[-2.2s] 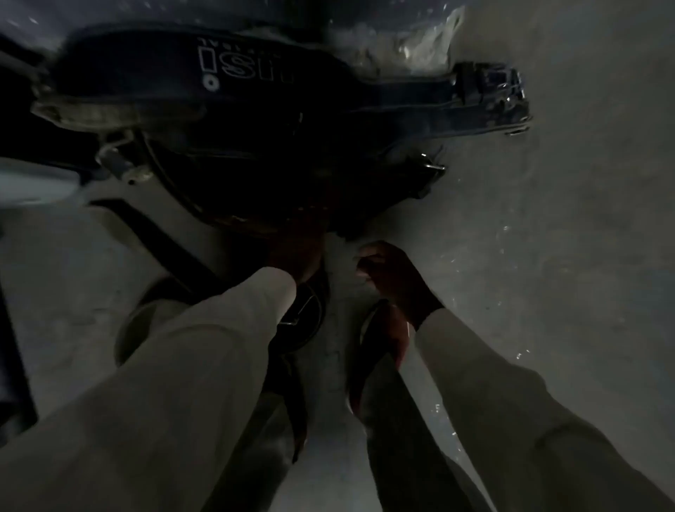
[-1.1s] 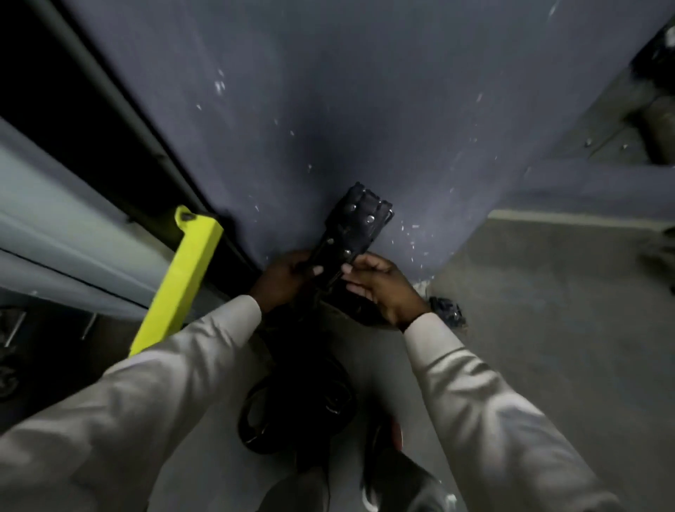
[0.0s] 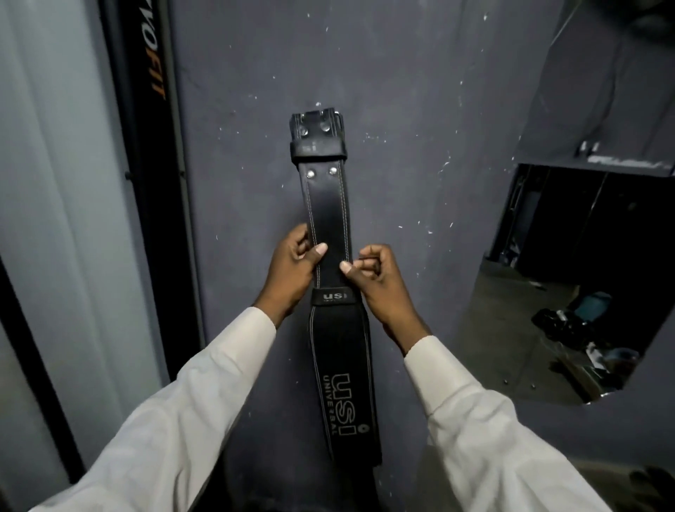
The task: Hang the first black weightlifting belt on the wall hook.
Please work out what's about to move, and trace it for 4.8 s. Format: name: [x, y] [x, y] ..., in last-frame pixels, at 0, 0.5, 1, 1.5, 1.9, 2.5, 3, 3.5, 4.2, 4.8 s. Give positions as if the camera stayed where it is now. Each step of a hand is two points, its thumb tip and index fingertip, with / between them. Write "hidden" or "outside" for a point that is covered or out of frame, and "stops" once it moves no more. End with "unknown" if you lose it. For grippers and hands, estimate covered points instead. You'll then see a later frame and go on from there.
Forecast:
black leather weightlifting belt: [340, 354] [359, 321] [357, 287] [350, 262] [341, 259] [323, 259] [343, 279] [355, 270] [374, 261] [388, 248]
left hand: [322, 247]/[328, 229] [347, 211]/[329, 196] [336, 188]/[326, 169] [326, 166]/[313, 151] [308, 158]/[297, 139] [295, 159]/[288, 136] [357, 203]/[362, 181] [361, 264]/[355, 231] [360, 296]/[359, 268] [354, 327]/[353, 298]
right hand: [343, 266]/[355, 256] [354, 273]/[365, 261] [363, 275]/[367, 264] [367, 279]/[368, 276] [371, 306]/[367, 304] [348, 331]/[359, 305] [364, 218]/[367, 202] [380, 202]/[394, 186] [409, 192]/[424, 177] [426, 181]/[439, 168]

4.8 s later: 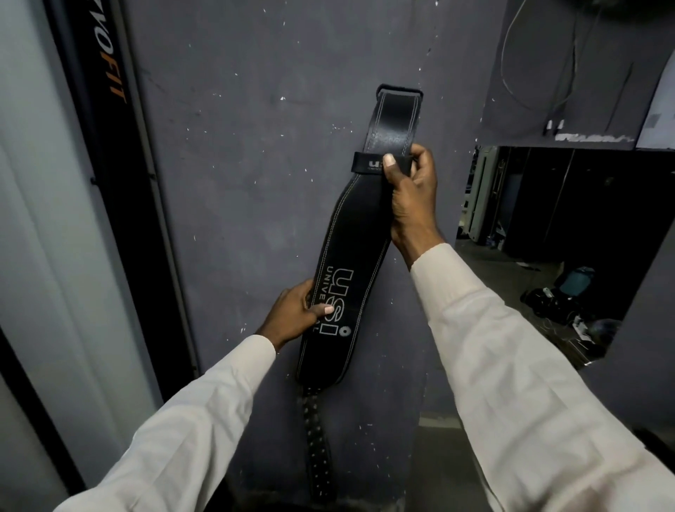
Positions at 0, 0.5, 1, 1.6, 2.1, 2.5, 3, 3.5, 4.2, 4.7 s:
black leather weightlifting belt: [355, 234] [354, 230] [356, 239] [324, 325] [309, 367] [311, 334] [341, 248] [367, 160] [376, 160] [370, 168]
left hand: [330, 313]/[329, 286] [321, 346]/[327, 322] [338, 337]/[336, 338] [337, 206]/[344, 198] [311, 160]/[307, 172] [326, 180]/[304, 173] [354, 108]/[345, 91] outside outside [369, 103]/[362, 76]
right hand: [383, 165]/[395, 152] [379, 157]/[389, 146] [379, 161]/[390, 147] [348, 210]/[343, 224] [314, 219]/[317, 197] [340, 177]/[346, 171] [372, 112]/[379, 90] outside outside [379, 102]/[384, 96]

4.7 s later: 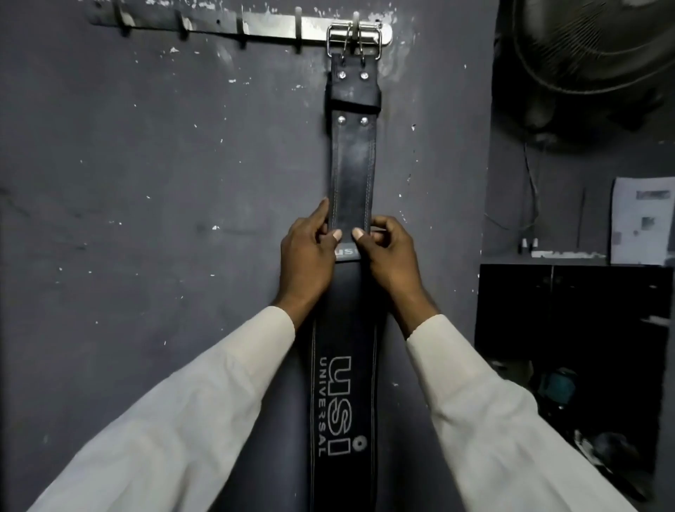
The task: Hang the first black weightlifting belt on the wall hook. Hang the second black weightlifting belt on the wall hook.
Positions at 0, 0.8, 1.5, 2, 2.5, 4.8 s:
left hand: [338, 234]/[326, 201] [340, 306]/[314, 302] [343, 380]/[314, 358] [344, 454]/[328, 437] [346, 470]/[330, 456] outside
right hand: [353, 233]/[358, 225] [347, 299]/[368, 297] [348, 371]/[372, 364] [346, 461]/[364, 438] [349, 495]/[364, 466] outside

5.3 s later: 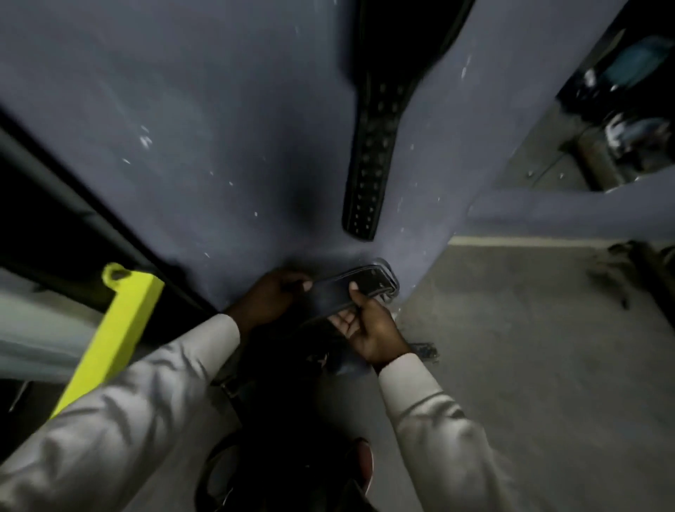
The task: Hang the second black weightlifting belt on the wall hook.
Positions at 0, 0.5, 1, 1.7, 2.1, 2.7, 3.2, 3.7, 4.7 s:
black leather weightlifting belt: [269, 343] [146, 339] [214, 243] hidden hidden hidden hidden hidden hidden
left hand: [304, 288]/[309, 288] [208, 107]/[206, 111] unknown
right hand: [349, 285]/[337, 283] [236, 88]/[227, 103] unknown

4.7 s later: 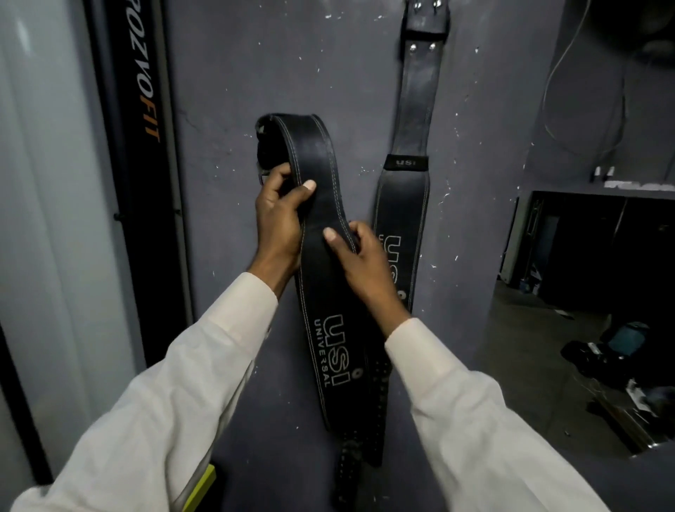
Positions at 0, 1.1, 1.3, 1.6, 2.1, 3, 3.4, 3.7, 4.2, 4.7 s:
black leather weightlifting belt: [327, 283] [297, 275] [301, 273] [312, 272] [318, 276] [301, 314] [314, 371] [311, 391] [295, 394] [320, 349]
left hand: [314, 190]/[309, 172] [285, 309]/[283, 279] [286, 332]/[288, 304] [294, 349]/[299, 326] [295, 374]/[301, 349] [291, 187]/[305, 205] [305, 256]/[311, 248] [283, 221]/[289, 229] [308, 234]/[303, 213] [320, 173]/[315, 155]
right hand: [328, 233]/[332, 231] [320, 199]/[323, 195] [323, 194]/[326, 190] [334, 194]/[336, 191] [337, 198]/[339, 194] [310, 234]/[310, 226] [336, 222]/[328, 232] [318, 249]/[313, 234] [328, 220]/[336, 205] [343, 187]/[359, 156]

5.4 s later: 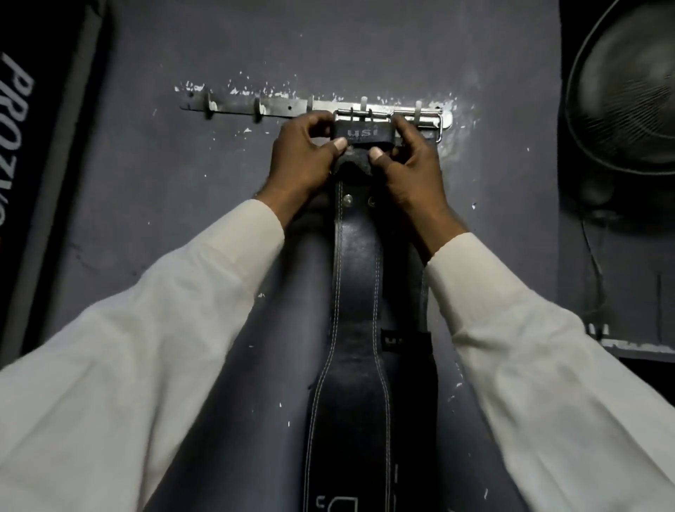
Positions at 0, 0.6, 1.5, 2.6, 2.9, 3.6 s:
black leather weightlifting belt: [349, 422] [333, 392] [314, 420] [329, 417] [323, 418] [325, 404]
left hand: [344, 144]/[341, 127] [340, 140]/[337, 127] [325, 379]/[319, 334] [312, 489]/[305, 466] outside/[283, 505] outside
right hand: [369, 157]/[393, 126] [363, 146]/[363, 131] [325, 384]/[340, 356] [333, 484]/[356, 467] outside outside

